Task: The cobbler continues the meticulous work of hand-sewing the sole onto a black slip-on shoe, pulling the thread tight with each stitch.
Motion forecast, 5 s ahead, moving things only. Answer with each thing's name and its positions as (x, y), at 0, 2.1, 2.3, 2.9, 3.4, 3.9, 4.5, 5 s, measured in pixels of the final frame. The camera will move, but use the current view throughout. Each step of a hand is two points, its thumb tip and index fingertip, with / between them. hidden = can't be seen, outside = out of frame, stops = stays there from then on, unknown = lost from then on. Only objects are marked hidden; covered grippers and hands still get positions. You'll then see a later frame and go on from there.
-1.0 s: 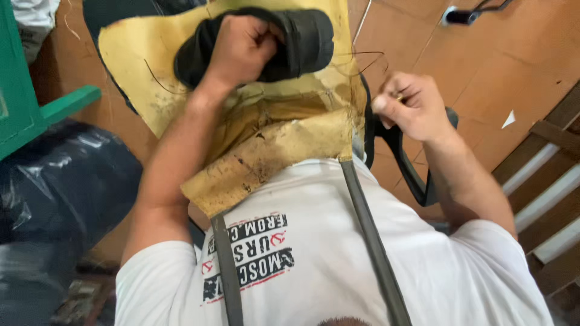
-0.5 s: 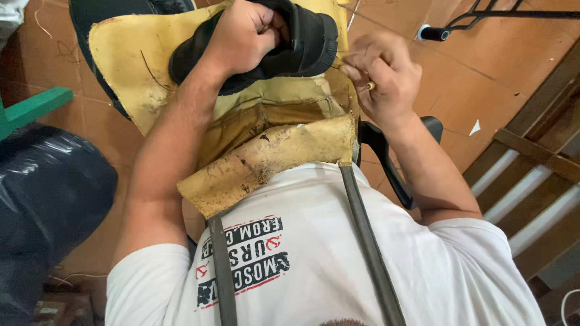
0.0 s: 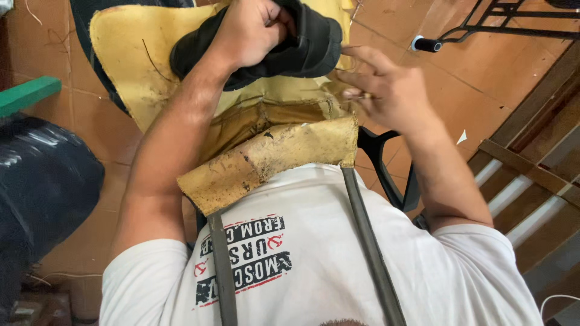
black slip-on shoe: (276, 50) (298, 37) (298, 37) (298, 37) (298, 37) (298, 37) (298, 37) (265, 25)
stitching awl with brass collar: (365, 95) (395, 85) (417, 87) (419, 85) (419, 88) (405, 95) (417, 74) (371, 88)
dark sewing thread: (344, 62) (363, 69) (359, 76) (366, 70) (370, 82) (352, 82) (354, 71) (346, 75)
left hand: (284, 35)/(296, 42) outside (289, 72)/(292, 50) (273, 57)/(265, 75) (243, 13)/(246, 54) (235, 7)/(225, 36) outside (317, 58)/(290, 68)
right hand: (342, 94)/(336, 79) (362, 77)/(376, 73) (395, 91)/(385, 104) (396, 81)/(386, 104) (397, 83)/(391, 110) (385, 95)/(379, 117) (370, 78)/(398, 19) (330, 84)/(353, 40)

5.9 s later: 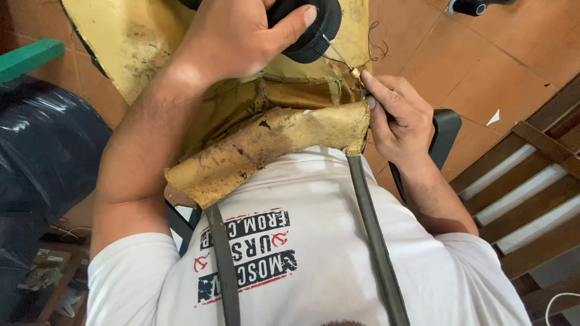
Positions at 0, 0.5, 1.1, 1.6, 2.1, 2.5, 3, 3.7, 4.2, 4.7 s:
black slip-on shoe: (285, 11) (289, 12) (301, 13) (293, 1) (292, 5) outside outside (292, 2) (280, 9) outside
stitching awl with brass collar: (356, 73) (355, 72) (363, 67) (367, 75) (358, 80) (357, 70) (364, 51) (363, 52) stops
dark sewing thread: (344, 62) (344, 62) (344, 62) (344, 62) (344, 62) (344, 62) (344, 62) (116, 1) (110, 8) (144, 14)
left hand: (310, 18)/(275, 23) (310, 17)/(271, 26) (318, 25)/(277, 39) (324, 33)/(298, 44) (330, 47)/(307, 61) (335, 48)/(314, 51) (308, 42)/(305, 32) (283, 44)/(269, 43) outside (308, 34)/(308, 32)
right hand: (374, 98)/(367, 78) (374, 97)/(366, 78) (385, 94)/(372, 74) (386, 105)/(377, 79) (375, 114)/(367, 85) (380, 94)/(369, 73) (384, 75)/(373, 57) (385, 74)/(375, 56) (383, 76)/(373, 58) (385, 76)/(374, 61)

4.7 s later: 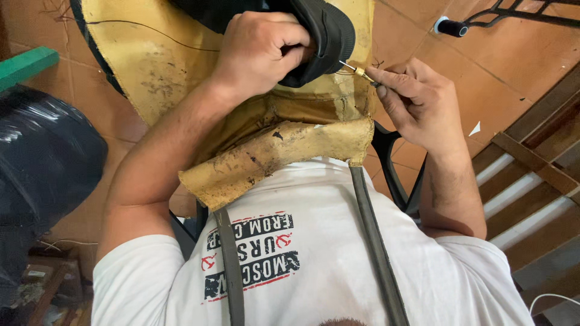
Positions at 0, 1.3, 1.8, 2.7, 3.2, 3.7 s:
black slip-on shoe: (276, 14) (293, 28) (290, 34) (295, 15) (296, 17) (298, 20)
stitching awl with brass collar: (360, 72) (357, 72) (347, 90) (408, 78) (410, 86) (397, 80)
dark sewing thread: (163, 34) (155, 15) (160, 17) (367, 43) (366, 51) (359, 40)
left hand: (309, 52)/(309, 50) (290, 62)/(295, 61) (287, 62)/(299, 59) outside/(281, 11) unknown
right hand: (381, 90)/(370, 76) (382, 86)/(371, 74) (354, 93)/(361, 96) (367, 77)/(384, 33) (381, 82)/(370, 84) (371, 69)/(360, 45)

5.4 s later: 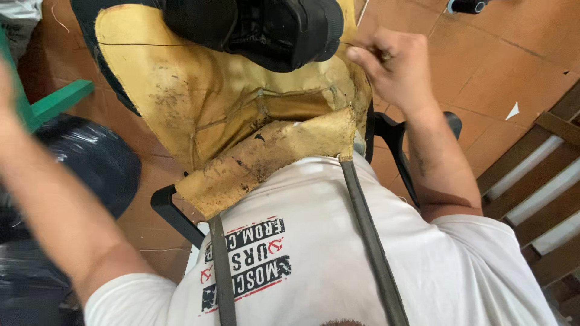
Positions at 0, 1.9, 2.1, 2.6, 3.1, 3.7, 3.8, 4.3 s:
black slip-on shoe: (256, 25) (256, 25) (261, 34) (269, 40) (273, 42) (270, 36) (261, 35) (254, 40)
stitching awl with brass collar: (385, 55) (466, 42) (411, 80) (346, 78) (345, 79) (357, 73) (358, 75) (353, 75)
dark sewing thread: (348, 43) (360, 57) (340, 58) stops
left hand: (14, 31)/(7, 13) (135, 33)/outside (289, 60)/(257, 45) (300, 56)/(264, 69) (301, 54)/(254, 63) (303, 52)/(269, 65) (304, 54)/(266, 72) (305, 56)/(275, 81)
right hand: (342, 57)/(356, 44) (458, 17)/(441, 13) (388, 69)/(380, 72) (368, 103)/(356, 83) (366, 98)/(353, 85) (390, 95)/(363, 80) (395, 94)/(364, 80) (390, 95)/(357, 79)

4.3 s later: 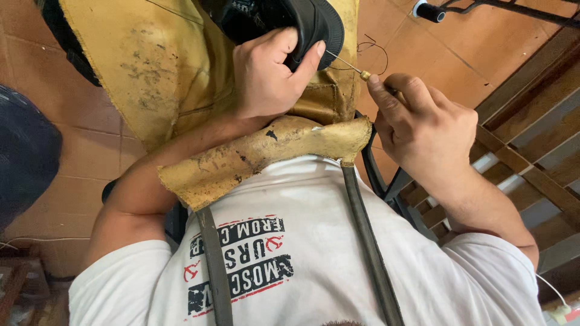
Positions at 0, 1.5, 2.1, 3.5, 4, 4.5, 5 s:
black slip-on shoe: (274, 16) (303, 24) (294, 13) (287, 19) (280, 23) (283, 19) outside
stitching awl with brass collar: (365, 75) (363, 56) (357, 60) (347, 67) (335, 78) (366, 115) (433, 72)
dark sewing thread: (367, 54) (136, 25) (147, 4) outside outside (344, 85) (384, 12)
left hand: (321, 46)/(283, 67) (296, 25)/(299, 26) (301, 40)/(298, 39) (285, 56)/(287, 60) (282, 69)/(285, 67) (283, 40)/(289, 42) outside
right hand: (397, 102)/(370, 80) (387, 73)/(371, 61) (381, 76)/(366, 66) (378, 83)/(366, 70) (342, 85)/(337, 77) (373, 136)/(373, 136) (410, 65)/(428, 29)

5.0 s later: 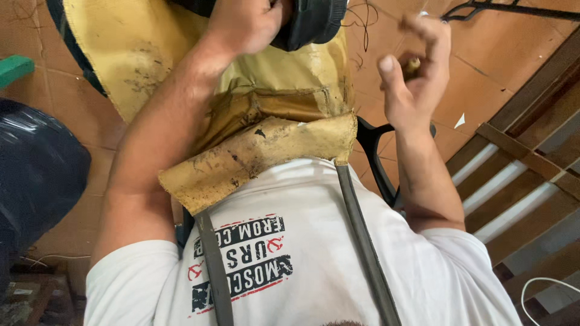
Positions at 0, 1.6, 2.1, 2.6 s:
black slip-on shoe: (295, 18) (281, 24) (275, 20) (258, 31)
stitching awl with brass collar: (412, 64) (333, 40) (346, 44) (387, 58)
dark sewing thread: (364, 18) hidden hidden (338, 40)
left hand: (286, 1)/(263, 15) (261, 14)/(251, 29) unknown
right hand: (388, 60)/(404, 26) (289, 65)/outside (298, 65)/(326, 3) (361, 50)/(348, 63)

